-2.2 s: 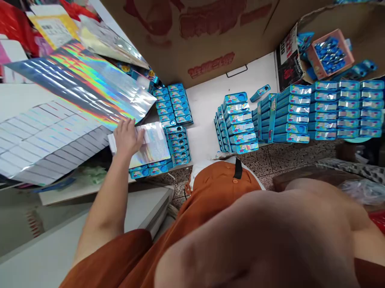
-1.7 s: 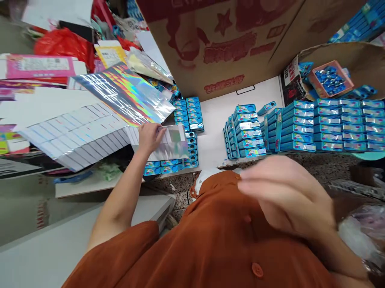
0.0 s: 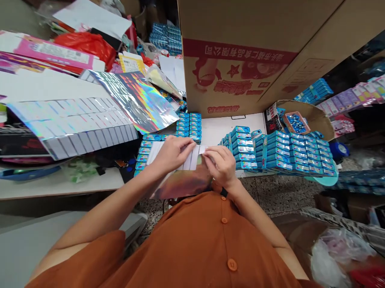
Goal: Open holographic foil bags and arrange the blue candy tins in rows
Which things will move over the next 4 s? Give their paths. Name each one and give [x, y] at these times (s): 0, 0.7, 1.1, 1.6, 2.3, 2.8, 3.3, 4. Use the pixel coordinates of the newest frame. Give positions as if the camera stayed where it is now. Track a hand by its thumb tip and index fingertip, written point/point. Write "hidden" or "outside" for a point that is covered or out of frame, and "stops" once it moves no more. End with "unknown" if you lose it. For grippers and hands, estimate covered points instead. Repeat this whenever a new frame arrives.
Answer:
holographic sticker sheet: [179, 170] [146, 145] stops
holographic sticker strip: hidden [253, 133] [261, 127] [255, 128] [249, 126] [248, 128] stops
left hand: [195, 145]/[194, 150] [192, 128]/[190, 121] [256, 124]/[252, 126] [253, 126]/[249, 127] [246, 125]/[243, 122] stops
right hand: [206, 157]/[203, 156] [264, 136]/[262, 138] [270, 127]/[267, 129] [263, 128]/[261, 130] [256, 127]/[254, 128] [254, 128]/[252, 129] [252, 129]/[251, 130] [250, 126]/[251, 130]

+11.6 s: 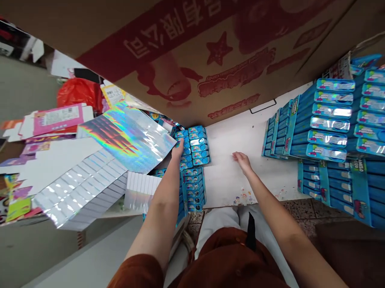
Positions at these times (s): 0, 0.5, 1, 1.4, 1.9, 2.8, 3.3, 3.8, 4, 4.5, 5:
holographic sticker sheet: [142, 193] [142, 193] [142, 193] [142, 193] [142, 193] [142, 193] [150, 192] [185, 204] [198, 231] outside outside
row of blue candy tins: [198, 144] [207, 142] [230, 172] [239, 187] [239, 184] [216, 179] [217, 158] stops
row of blue candy tins: [199, 146] [224, 141] [248, 168] [258, 185] [259, 188] [257, 185] stops
right hand: [235, 152]/[232, 154] [228, 138]/[227, 135] [254, 169]/[252, 162] [264, 187]/[260, 179] [259, 180]/[260, 169] [213, 163]/[216, 153] [174, 184]/[180, 182] [192, 212]/[194, 207] [217, 230]/[214, 216] outside outside

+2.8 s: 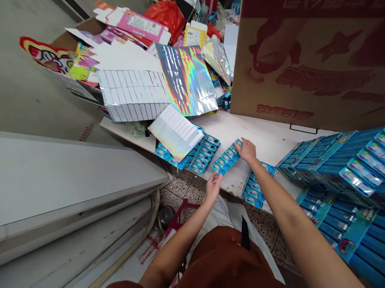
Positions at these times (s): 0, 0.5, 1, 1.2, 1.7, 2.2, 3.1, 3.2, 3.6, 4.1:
holographic sticker sheet: [176, 133] [173, 132] [204, 154] [207, 177] [226, 241] [239, 249] [216, 156] [224, 158] stops
row of blue candy tins: [227, 158] [240, 144] stops
holographic sticker strip: hidden hidden hidden hidden hidden hidden [282, 227] [278, 223] [272, 221] [260, 208]
left hand: [220, 174]/[219, 173] [184, 135]/[183, 133] [207, 153]/[212, 144] [221, 177]/[221, 175] [261, 244]/[259, 236] [290, 267]/[280, 255] [253, 183]/[253, 174] [259, 203]/[258, 195] [274, 223]/[268, 219] [258, 208]/[255, 207]
right hand: [236, 143]/[241, 139] [201, 135]/[204, 139] [222, 156]/[221, 155] [239, 176]/[240, 167] [275, 249]/[271, 244] [300, 275]/[295, 270] [294, 238]/[291, 237] [291, 236]/[288, 234] [285, 233]/[283, 231] [271, 215]/[269, 214]

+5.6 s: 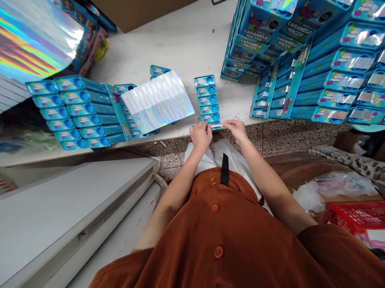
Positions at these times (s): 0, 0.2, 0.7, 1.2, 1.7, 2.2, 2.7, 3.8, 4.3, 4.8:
holographic sticker sheet: [158, 102] [158, 102] [158, 102] [158, 102] [159, 105] [163, 105] [172, 121] [126, 157] [139, 181] [151, 186]
left hand: [209, 125]/[209, 128] [209, 125]/[209, 128] [209, 125]/[208, 128] [208, 125]/[202, 129] [183, 116]/[180, 113] [166, 95]/[144, 73] [121, 87]/[139, 95] unknown
right hand: [222, 122]/[223, 123] [221, 123]/[222, 123] [220, 123]/[224, 125] [218, 119]/[221, 126] [229, 117]/[227, 126] [239, 126]/[235, 132] [209, 105]/[207, 90] [97, 279]/[110, 220] [100, 283]/[100, 248] [150, 257]/[155, 231]

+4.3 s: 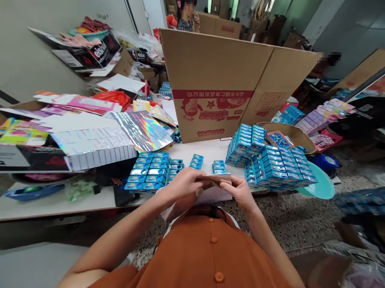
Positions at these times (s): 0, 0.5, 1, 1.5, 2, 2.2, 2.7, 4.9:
holographic sticker sheet: [202, 190] [207, 192] [217, 191] [212, 194] [195, 194] [193, 193] [191, 202] [213, 187]
left hand: [207, 183]/[212, 185] [198, 194]/[201, 180] [188, 182]/[186, 182] [189, 184]/[191, 183] [193, 176]/[196, 174] [193, 174]/[195, 174] [196, 177]/[195, 183] [186, 163]/[191, 155]
right hand: [221, 183]/[217, 178] [232, 180]/[230, 179] [248, 179]/[248, 180] [248, 181]/[259, 175] [209, 181]/[209, 183] [207, 182]/[207, 175] [202, 184]/[197, 173] [263, 202]/[255, 198]

